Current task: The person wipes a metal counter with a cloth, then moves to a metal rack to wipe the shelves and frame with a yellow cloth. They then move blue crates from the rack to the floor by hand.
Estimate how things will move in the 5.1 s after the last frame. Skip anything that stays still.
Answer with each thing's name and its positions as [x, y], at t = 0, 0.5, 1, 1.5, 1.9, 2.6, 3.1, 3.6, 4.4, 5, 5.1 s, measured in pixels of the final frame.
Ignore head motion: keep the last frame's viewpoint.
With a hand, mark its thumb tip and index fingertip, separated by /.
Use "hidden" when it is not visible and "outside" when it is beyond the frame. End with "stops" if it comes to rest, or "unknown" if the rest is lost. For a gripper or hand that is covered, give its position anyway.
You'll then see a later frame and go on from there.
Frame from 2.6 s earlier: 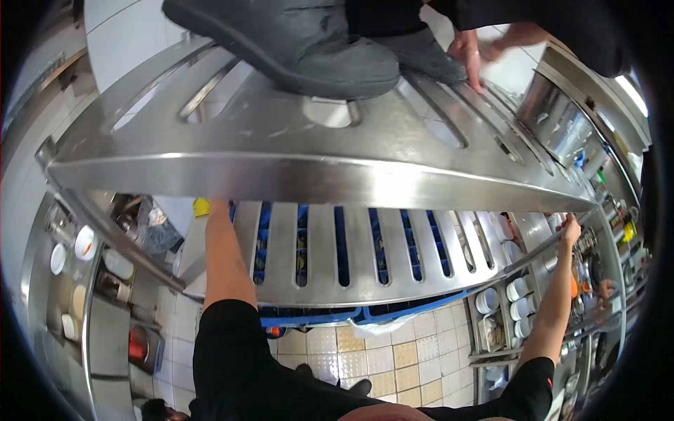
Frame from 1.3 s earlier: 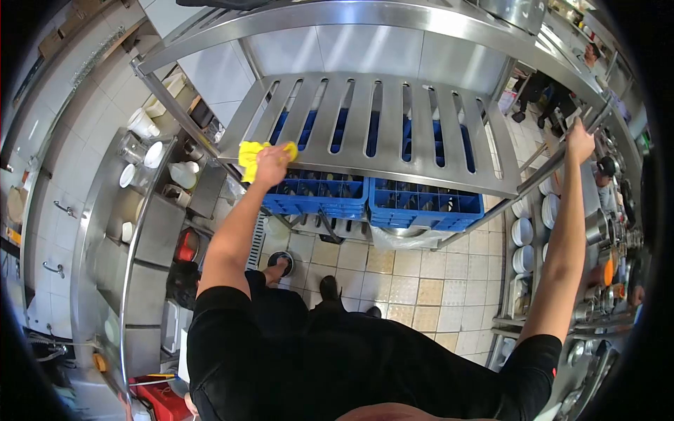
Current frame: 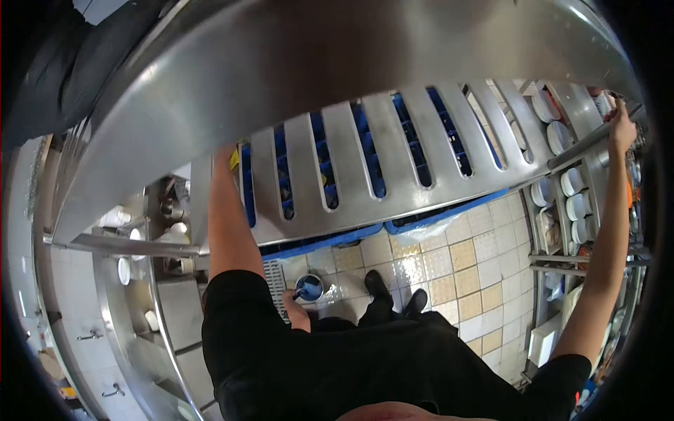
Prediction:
yellow cleaning cloth: [234, 159] [233, 196] [238, 160] [233, 171] [228, 182] [207, 226] [195, 193] hidden hidden [192, 192] hidden
left hand: [243, 127]/[227, 119] [243, 194]/[223, 187] [242, 123]/[229, 124] [243, 112]/[224, 123] [236, 177]/[222, 191] [218, 225]/[208, 231] [216, 146]/[205, 148] [219, 119]/[209, 120] [213, 152]/[203, 148] [213, 142]/[203, 138] [211, 146]/[202, 142]

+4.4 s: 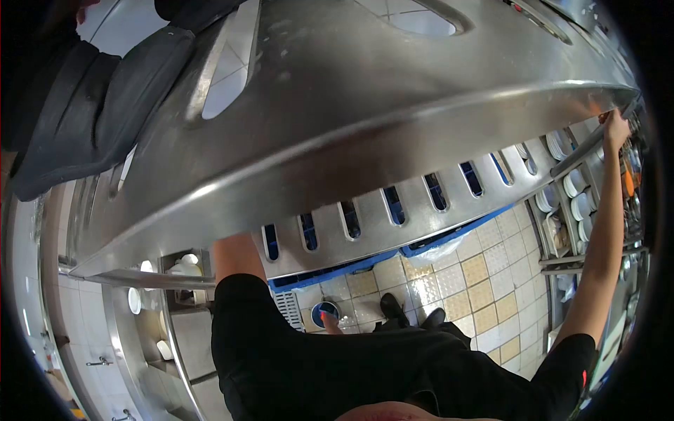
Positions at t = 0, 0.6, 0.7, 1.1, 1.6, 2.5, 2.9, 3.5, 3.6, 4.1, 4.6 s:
yellow cleaning cloth: hidden [210, 226] hidden hidden hidden [229, 217] [236, 208] [251, 179] [254, 171] [275, 222] [305, 264]
left hand: [230, 186]/[219, 182] [230, 176]/[219, 172] [228, 179]/[218, 176] [230, 179]/[220, 177] [234, 162]/[223, 162] [227, 187]/[219, 189] [225, 193]/[220, 191] [279, 142]/[271, 141] [279, 139]/[269, 136] [297, 202]/[284, 193] [305, 257]/[287, 250]
right hand: [609, 99]/[606, 113] [609, 98]/[604, 109] [609, 100]/[604, 112] [618, 108]/[613, 116] [614, 105]/[610, 118] [607, 97]/[603, 113] [605, 96]/[602, 110] [606, 97]/[604, 111] [606, 97]/[604, 111] [606, 100]/[611, 99] [604, 94]/[610, 99]

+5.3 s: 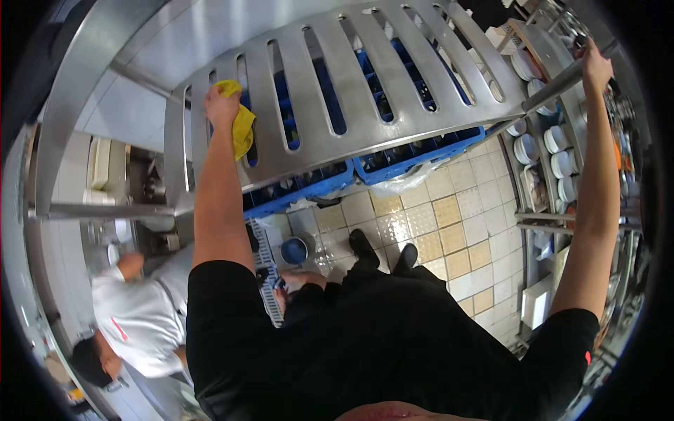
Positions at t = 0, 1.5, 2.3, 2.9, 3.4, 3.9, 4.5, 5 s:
yellow cleaning cloth: [240, 122] [267, 119] [293, 159] [375, 138] [190, 198] [289, 160] [386, 130] [235, 156]
left hand: [237, 94]/[220, 87] [268, 113]/[263, 111] [284, 161]/[283, 164] [376, 148]/[365, 141] [177, 198]/[177, 207] [284, 158]/[269, 154] [387, 134]/[373, 126] [231, 149]/[218, 144]
right hand: [585, 35]/[581, 48] [583, 36]/[588, 46] [593, 42]/[597, 44] [580, 31]/[586, 43] [583, 35]/[592, 47] [591, 44]/[596, 49] [555, 30]/[565, 33] [586, 36]/[590, 43]

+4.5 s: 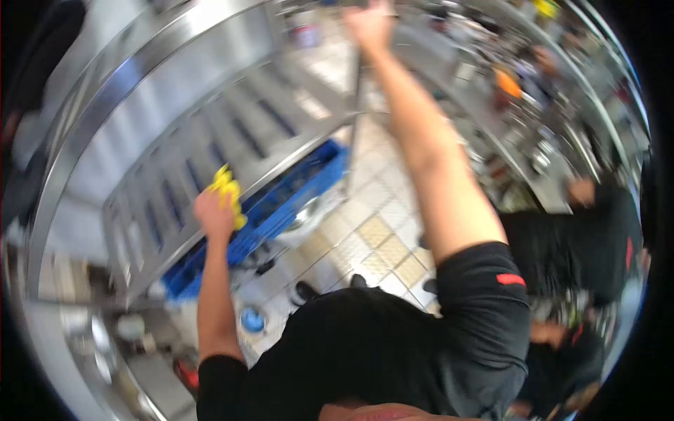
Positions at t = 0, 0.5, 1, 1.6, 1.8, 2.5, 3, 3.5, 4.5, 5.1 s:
yellow cleaning cloth: [226, 192] [146, 246] [137, 202] [132, 185] [132, 188] [144, 217] [140, 226] [137, 235] [128, 184] [150, 152]
left hand: [227, 194]/[217, 193] [142, 241]/[133, 240] [128, 195]/[124, 193] [120, 177]/[118, 176] [119, 177]/[117, 177] [141, 198]/[138, 196] [218, 195]/[213, 187] [142, 228]/[136, 219] [126, 180]/[117, 179] [151, 150]/[146, 149]
right hand: [342, 22]/[355, 17] [349, 5]/[364, 7] [356, 6]/[366, 14] [350, 6]/[363, 7] [351, 5]/[362, 6] [355, 13]/[367, 7] [350, 119]/[369, 102] [343, 10]/[347, 15] [364, 3]/[380, 4] [351, 5]/[357, 14]

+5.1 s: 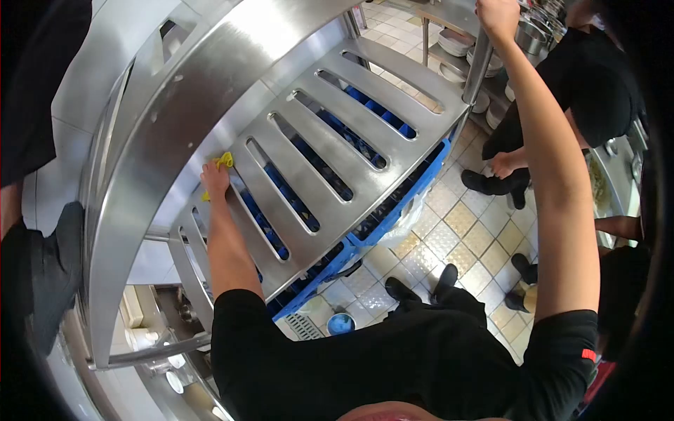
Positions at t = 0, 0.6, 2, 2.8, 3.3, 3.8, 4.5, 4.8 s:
yellow cleaning cloth: [221, 166] [260, 217] [212, 192] [255, 224] [286, 254] [242, 213] [269, 138] [280, 110]
left hand: [223, 164]/[216, 163] [267, 209]/[259, 205] [206, 179]/[197, 181] [251, 226]/[244, 226] [290, 251]/[281, 252] [247, 186]/[238, 189] [253, 111]/[249, 112] [293, 86]/[288, 84]

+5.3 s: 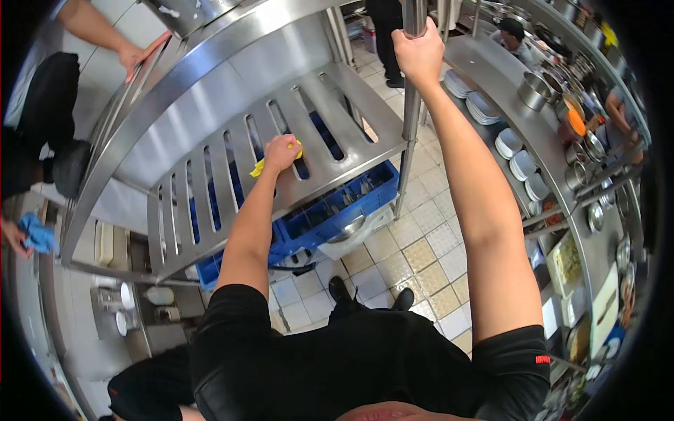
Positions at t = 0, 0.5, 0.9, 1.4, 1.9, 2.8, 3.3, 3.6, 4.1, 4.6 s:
yellow cleaning cloth: [274, 160] [248, 227] [254, 218] [169, 264] [91, 268] [209, 280] [235, 261] [277, 206] [382, 146] [341, 115]
left hand: [299, 147]/[294, 147] [266, 212]/[258, 212] [266, 215]/[262, 214] [171, 263]/[170, 265] [70, 262]/[70, 263] [199, 282]/[204, 284] [200, 253]/[211, 251] [269, 190]/[247, 191] [392, 143]/[375, 131] [323, 100]/[314, 100]
right hand: [401, 28]/[412, 28] [396, 32]/[413, 20] [398, 26]/[418, 21] [423, 26]/[430, 34] [427, 26]/[436, 32] [425, 26]/[442, 35] [396, 40]/[416, 38] [395, 46]/[402, 43] [397, 48]/[405, 45] [394, 49]/[402, 53]

